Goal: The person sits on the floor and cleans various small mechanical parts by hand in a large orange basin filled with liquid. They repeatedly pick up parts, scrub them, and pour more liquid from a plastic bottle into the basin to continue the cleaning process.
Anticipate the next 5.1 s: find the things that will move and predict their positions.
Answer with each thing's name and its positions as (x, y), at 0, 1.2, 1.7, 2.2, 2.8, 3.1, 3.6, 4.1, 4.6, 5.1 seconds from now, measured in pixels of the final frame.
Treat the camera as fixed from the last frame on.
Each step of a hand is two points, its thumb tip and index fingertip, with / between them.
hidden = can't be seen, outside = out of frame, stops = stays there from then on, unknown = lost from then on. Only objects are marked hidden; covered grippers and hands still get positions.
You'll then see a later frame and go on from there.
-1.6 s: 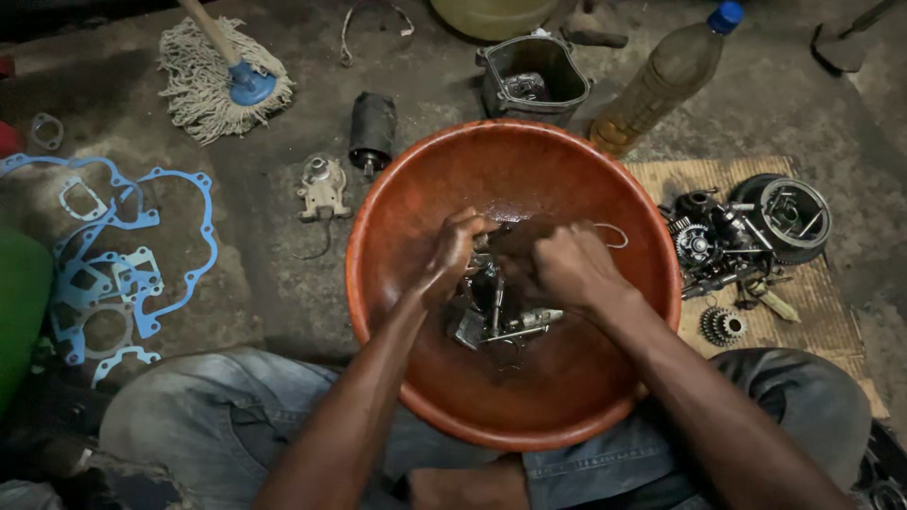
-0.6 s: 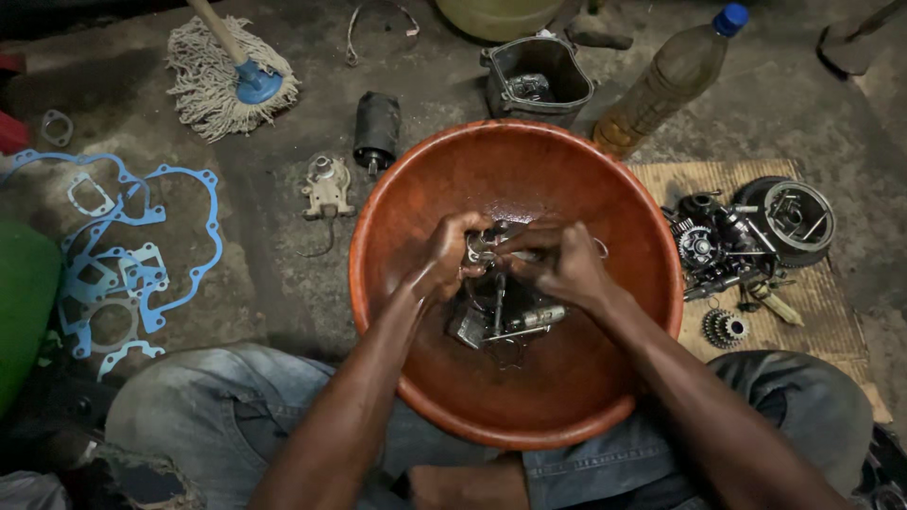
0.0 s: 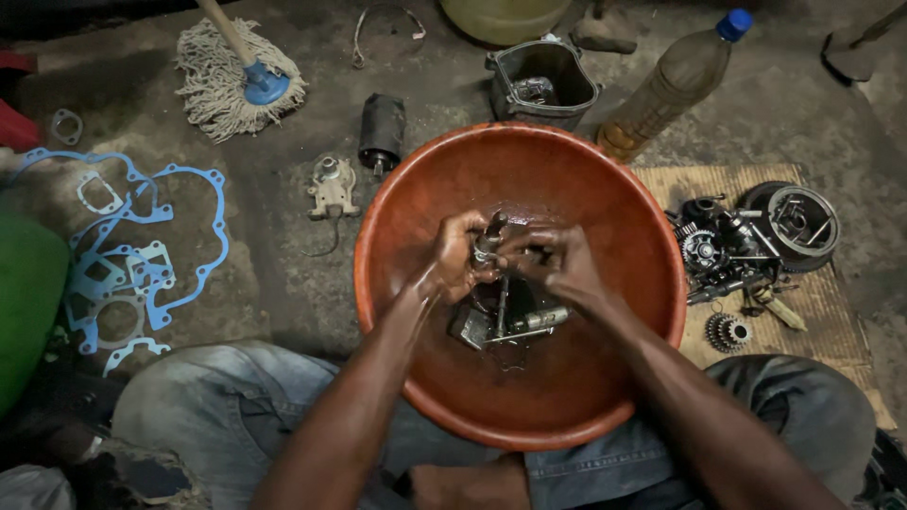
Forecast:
dark scrubbing rag: (534, 255) (511, 252) (537, 237) (560, 241) (505, 253) (516, 250) (517, 255) (568, 231) (503, 266) (509, 351)
metal spindle with collar: (486, 245) (488, 233) (471, 227) (463, 239) (477, 249) (483, 254) (492, 260) (481, 245) hidden hidden
left hand: (478, 218)/(496, 229) (487, 209)/(495, 211) (467, 210)/(477, 226) (443, 205)/(473, 231) (488, 239)/(500, 251) (490, 235)/(508, 231) (476, 222)/(494, 243) (482, 231)/(492, 234) (482, 241)/(480, 240) (486, 255)/(468, 254)
right hand: (513, 257)/(506, 251) (517, 259)/(509, 243) (529, 246)/(557, 217) (556, 245)/(566, 248) (500, 267)/(493, 232) (509, 255)/(503, 243) (508, 269)/(497, 250) (555, 231)/(560, 232) (505, 288)/(486, 269) (542, 360)/(537, 342)

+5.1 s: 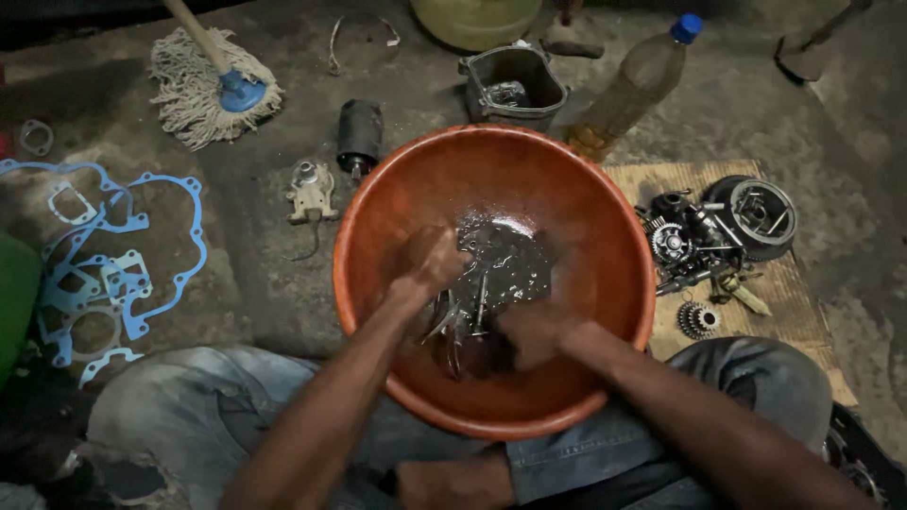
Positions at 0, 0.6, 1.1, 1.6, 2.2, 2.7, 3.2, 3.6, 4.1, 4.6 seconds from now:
dark scrubbing rag: (493, 347) (514, 281) (492, 242) (516, 299) (558, 226) (523, 240) (509, 271) (480, 241) (481, 293) (496, 318)
metal spindle with collar: hidden (442, 267) (463, 266) (441, 263) (451, 273) (465, 279) (451, 267) (458, 271) (426, 243) (420, 244)
silver metal cylinder: (520, 317) (520, 317) (520, 317) hidden hidden (486, 242) (470, 237) (458, 228) (440, 215) (431, 221)
left hand: (468, 254)/(450, 254) (468, 230)/(465, 239) (468, 221)/(484, 231) (451, 220)/(459, 215) (462, 213)/(468, 227) (469, 221)/(483, 218) (454, 212)/(463, 218) (458, 226)/(470, 229) (434, 195)/(437, 203) (419, 194)/(429, 206)
right hand: (525, 354)/(520, 338) (523, 288)/(526, 280) (499, 271)/(485, 249) (527, 325)/(516, 310) (537, 240)/(528, 235) (510, 234)/(501, 222) (503, 269)/(509, 277) (474, 250)/(460, 225) (490, 303)/(494, 290) (503, 330)/(511, 316)

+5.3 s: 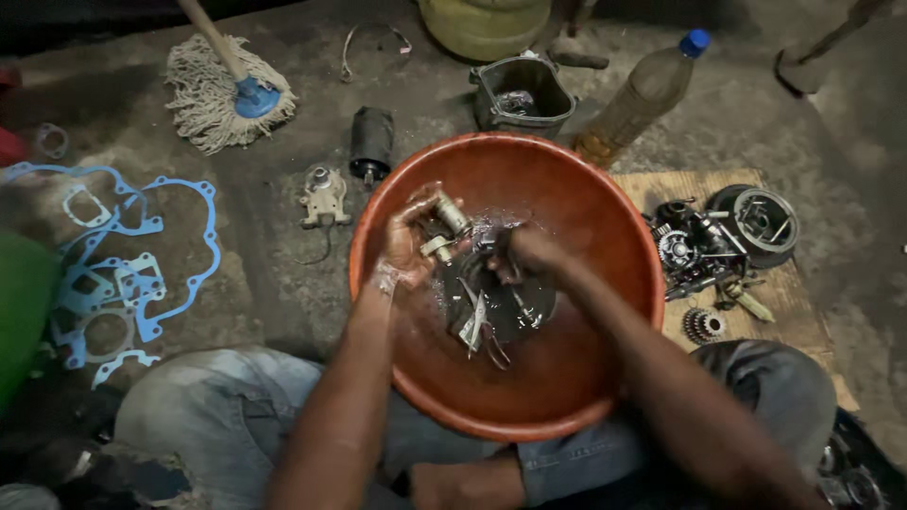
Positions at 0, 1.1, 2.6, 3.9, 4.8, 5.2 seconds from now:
plastic bottle with blue cap: (642, 99) (642, 99) (638, 108) (693, 125) (718, 89) (671, 80)
metal spindle with collar: (438, 248) (471, 249) (512, 260) (491, 211) (506, 249) (514, 266)
silver metal cylinder: (451, 214) (495, 220) (534, 236) (514, 199) (527, 224) (541, 244)
long thin metal rod: hidden (463, 222) (502, 237) hidden (497, 232) (509, 239)
left hand: (430, 198)/(440, 188) (476, 193)/(492, 197) (481, 186)/(523, 202) (482, 184)/(497, 186) (511, 207)/(523, 207) (532, 225)/(535, 209)
right hand: (499, 241)/(485, 250) (689, 112)/(663, 126) (670, 89)/(640, 100) (689, 118)/(692, 142) (717, 82)/(704, 96) (682, 71)/(666, 80)

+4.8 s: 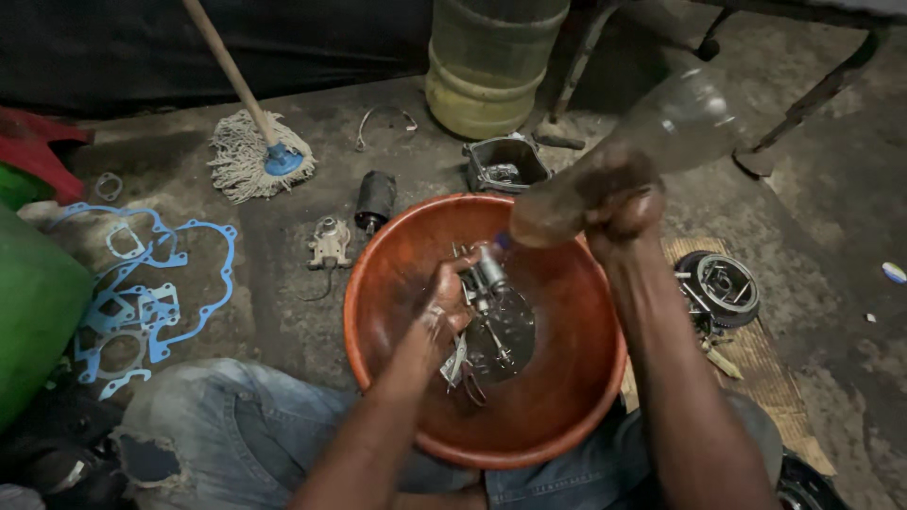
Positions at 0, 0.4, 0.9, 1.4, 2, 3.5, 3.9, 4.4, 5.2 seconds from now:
plastic bottle with blue cap: (624, 162) (592, 155) (591, 159) (579, 147) (611, 144) (601, 180) stops
metal spindle with collar: (472, 290) (477, 305) (482, 313) hidden hidden hidden hidden hidden hidden
silver metal cylinder: (490, 269) (501, 286) (507, 293) (511, 294) (510, 272) hidden (564, 268) hidden hidden
long thin metal rod: (459, 269) (468, 275) (475, 279) hidden hidden hidden hidden hidden hidden
left hand: (476, 254)/(488, 255) (492, 268)/(498, 257) (502, 279)/(485, 235) (516, 276)/(515, 266) (502, 244)/(502, 221) (478, 248)/(451, 210) (569, 247)/(549, 208) (687, 268)/(647, 242) (497, 246)/(500, 244)
right hand: (624, 157)/(613, 167) (600, 149)/(587, 154) (604, 155)/(587, 160) (590, 136)/(572, 143) (604, 149)/(596, 146) (555, 251)/(550, 246) (631, 240)/(628, 232) (711, 254)/(711, 266) (520, 326)/(523, 309)

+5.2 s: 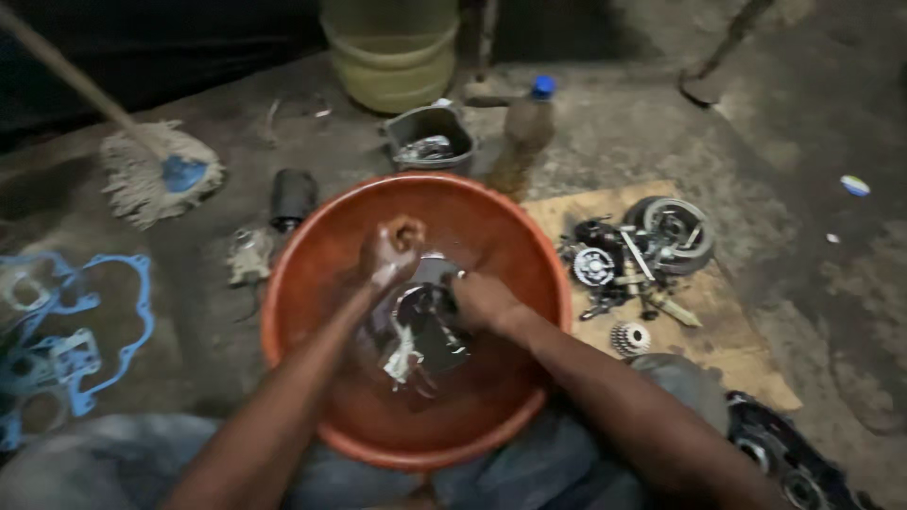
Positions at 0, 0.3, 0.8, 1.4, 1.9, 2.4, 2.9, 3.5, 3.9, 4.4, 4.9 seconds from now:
dark scrubbing rag: (446, 297) (469, 320) (441, 275) (384, 362) (404, 383) (424, 356) (450, 301) (398, 274) (407, 268) (407, 276) (417, 286)
metal pin with collared end: (449, 336) (434, 315) (407, 280) (377, 273) (352, 267) (356, 273) (350, 278) hidden hidden hidden hidden
grey scrap with wires: (402, 357) (402, 357) (402, 357) hidden hidden (417, 325) (421, 335) stops
left hand: (415, 232)/(418, 229) (401, 283)/(405, 282) (404, 278)/(414, 277) (337, 268)/(352, 266) (342, 266)/(350, 263) (355, 273)/(364, 264) (350, 279)/(363, 270) (388, 298)/(390, 285) (383, 298)/(382, 288) (393, 303)/(391, 293) (394, 306)/(391, 296)
right hand: (448, 316)/(452, 296) (474, 334)/(474, 321) (428, 291)/(424, 278) (406, 377)/(393, 357) (429, 405)/(419, 379) (439, 368)/(446, 347) (451, 310)/(464, 298) (395, 275)/(404, 260) (402, 276)/(410, 258) (402, 282)/(412, 263) (410, 284)/(428, 278)

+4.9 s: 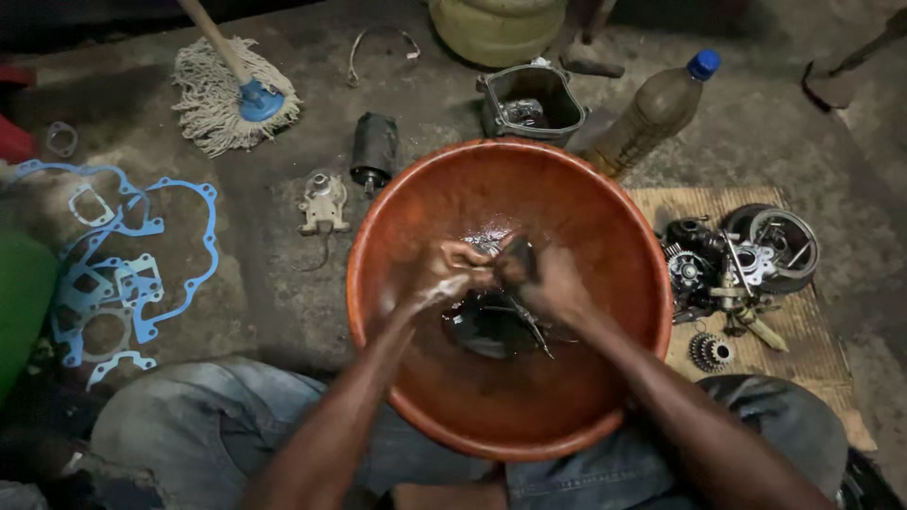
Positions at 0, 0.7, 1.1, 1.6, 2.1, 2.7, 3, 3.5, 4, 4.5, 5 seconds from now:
dark scrubbing rag: (517, 262) (542, 238) (525, 250) (504, 252) (511, 246) (505, 254) (499, 251) (516, 253) (513, 243) (509, 250) (501, 252)
left hand: (488, 278)/(486, 267) (479, 261)/(480, 245) (475, 251)/(481, 234) (478, 252)/(486, 237) (478, 245)/(482, 243) (477, 243)/(480, 245) (478, 244)/(485, 245) (471, 243)/(483, 243) (468, 244)/(487, 243) (468, 242)/(490, 240) (472, 244)/(501, 244)
right hand: (513, 259)/(528, 255) (533, 244)/(544, 238) (535, 264)/(533, 223) (524, 257)/(494, 226) (516, 230)/(520, 212) (519, 253)/(507, 230) (522, 256)/(516, 222) (520, 244)/(517, 219) (523, 256)/(516, 218) (515, 259)/(512, 225) (514, 276)/(510, 226)

